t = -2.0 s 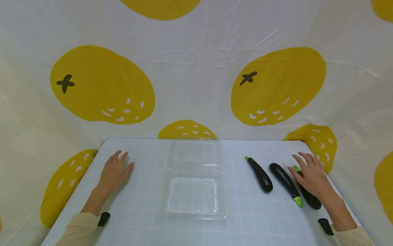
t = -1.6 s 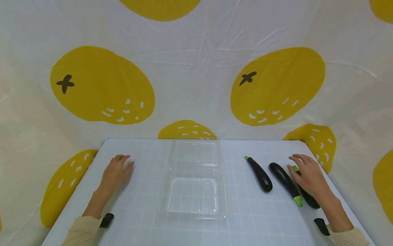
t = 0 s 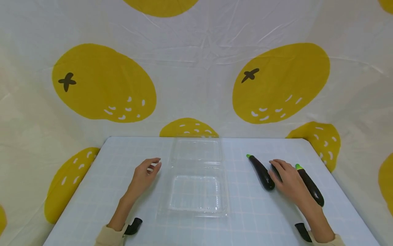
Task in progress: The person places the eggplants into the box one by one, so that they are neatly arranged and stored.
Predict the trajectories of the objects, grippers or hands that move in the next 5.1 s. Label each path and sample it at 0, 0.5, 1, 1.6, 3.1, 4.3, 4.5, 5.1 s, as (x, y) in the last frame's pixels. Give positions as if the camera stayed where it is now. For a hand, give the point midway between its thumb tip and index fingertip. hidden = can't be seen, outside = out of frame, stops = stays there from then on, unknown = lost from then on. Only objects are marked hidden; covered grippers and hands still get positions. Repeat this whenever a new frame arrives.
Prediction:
dark purple eggplant with green stem: (262, 172) (262, 172) (261, 171) (260, 170) (247, 163) (212, 169) (208, 173) (198, 187)
left hand: (158, 164) (166, 168) (167, 170) stops
right hand: (271, 169) (262, 173) (262, 174) (263, 174) (251, 168) (215, 174) (211, 178) (202, 191)

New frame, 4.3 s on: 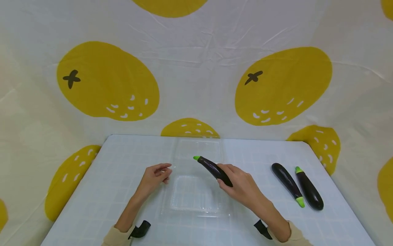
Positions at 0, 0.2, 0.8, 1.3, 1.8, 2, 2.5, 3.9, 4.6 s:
dark purple eggplant with green stem: (214, 169) (209, 173) (199, 187) (195, 196) (195, 201) stops
right hand: (217, 175) (213, 178) (203, 191) (199, 200) (199, 204) (198, 206) (201, 202) (233, 185) (253, 179)

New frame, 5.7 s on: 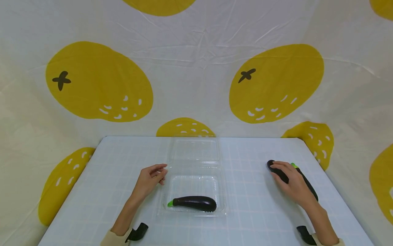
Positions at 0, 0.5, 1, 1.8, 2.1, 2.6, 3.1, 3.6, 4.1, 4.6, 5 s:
dark purple eggplant with green stem: (282, 177) (282, 177) (283, 179) (279, 181) (278, 181) (276, 179) (276, 176) (275, 173) (272, 171) (266, 170) (258, 168)
right hand: (274, 174) (279, 175) (279, 176) (281, 178) (280, 181) (277, 182) (274, 179) (273, 175) (271, 174) (266, 172) (257, 170)

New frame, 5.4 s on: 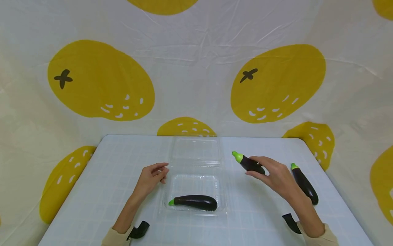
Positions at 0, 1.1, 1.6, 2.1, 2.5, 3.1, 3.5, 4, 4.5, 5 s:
dark purple eggplant with green stem: (252, 165) (218, 169) (204, 174) (198, 182) (197, 185) (196, 188) stops
right hand: (251, 169) (215, 174) (202, 180) (197, 186) (195, 188) (194, 190) (193, 190) (199, 186) (211, 179) (226, 173)

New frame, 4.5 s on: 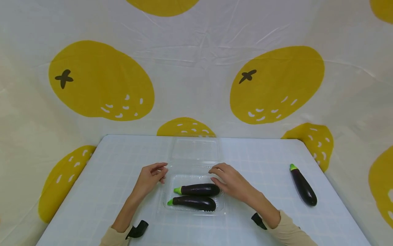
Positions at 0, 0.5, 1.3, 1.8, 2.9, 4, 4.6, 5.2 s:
dark purple eggplant with green stem: (303, 184) (303, 184) (303, 184) (303, 184) (303, 184) (303, 185) (298, 183) (291, 178)
right hand: (210, 179) (225, 173) (245, 168) (261, 167) (293, 175) (304, 183) (300, 184) (293, 182)

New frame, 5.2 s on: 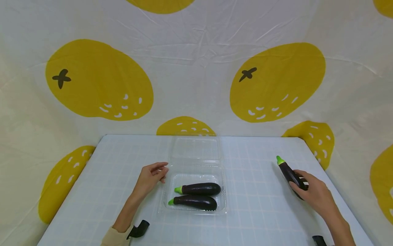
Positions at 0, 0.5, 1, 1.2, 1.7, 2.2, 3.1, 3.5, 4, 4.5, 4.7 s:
dark purple eggplant with green stem: (292, 177) (283, 173) (275, 170) (270, 169) (256, 167) (243, 165) (219, 167) (210, 168) (201, 172) (199, 175) (199, 176)
right hand: (293, 180) (286, 179) (277, 176) (272, 175) (259, 172) (245, 170) (221, 171) (212, 173) (204, 176) (200, 179) (199, 179)

